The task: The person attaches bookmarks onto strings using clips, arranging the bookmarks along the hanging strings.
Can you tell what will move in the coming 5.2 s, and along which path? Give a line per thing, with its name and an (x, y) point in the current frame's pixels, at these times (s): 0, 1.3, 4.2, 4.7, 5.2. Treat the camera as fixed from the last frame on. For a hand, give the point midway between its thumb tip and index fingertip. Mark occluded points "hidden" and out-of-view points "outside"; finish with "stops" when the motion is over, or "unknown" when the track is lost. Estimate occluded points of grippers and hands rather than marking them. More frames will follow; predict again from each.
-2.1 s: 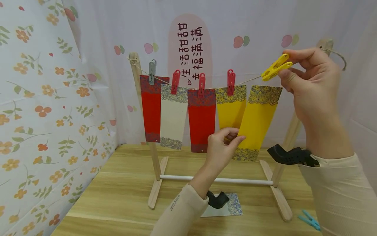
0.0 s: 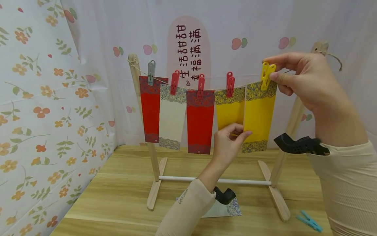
pale green bookmark with blue patterned ends: (213, 207) (213, 207) (207, 207) stops
light blue clip: (309, 222) (309, 222) hidden (303, 213) (297, 205)
left hand: (252, 132) (227, 173) (202, 210) stops
right hand: (269, 69) (301, 114) unknown

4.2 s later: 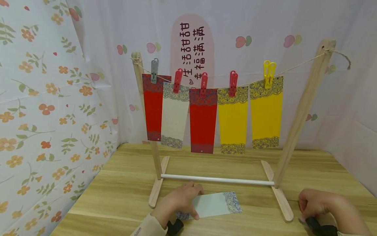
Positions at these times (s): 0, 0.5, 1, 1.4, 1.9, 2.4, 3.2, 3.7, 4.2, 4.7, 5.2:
pale green bookmark with blue patterned ends: (209, 205) (209, 204) (208, 202) (208, 204) (210, 208) (214, 199) (240, 178) (253, 165) (266, 150) (280, 136) (288, 126)
light blue clip: hidden (306, 214) (300, 205) (294, 195) (293, 191) (292, 179) (307, 146) (314, 116) (318, 86) (324, 58) (321, 48)
left hand: (203, 208) (203, 208) (202, 208) (202, 205) (205, 204) (210, 195) (229, 180) (240, 170) (252, 159) (267, 148) (274, 140)

